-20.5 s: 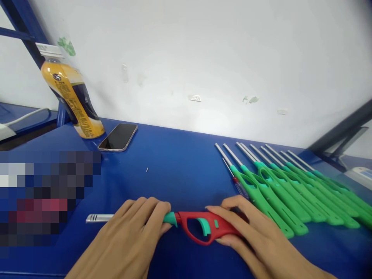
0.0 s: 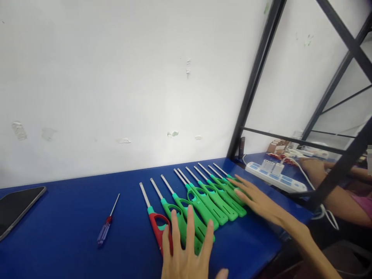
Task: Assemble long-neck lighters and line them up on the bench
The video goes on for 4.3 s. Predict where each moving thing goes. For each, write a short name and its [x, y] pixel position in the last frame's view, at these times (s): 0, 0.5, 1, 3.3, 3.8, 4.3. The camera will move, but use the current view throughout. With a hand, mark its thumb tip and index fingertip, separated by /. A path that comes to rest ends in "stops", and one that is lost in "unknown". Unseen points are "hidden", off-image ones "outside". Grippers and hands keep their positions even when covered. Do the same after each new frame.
right hand: [233, 191]/[227, 180] [226, 201]/[221, 188] [237, 188]/[235, 177] [233, 170]/[236, 165] [235, 170]/[238, 165] [236, 170]/[240, 166]

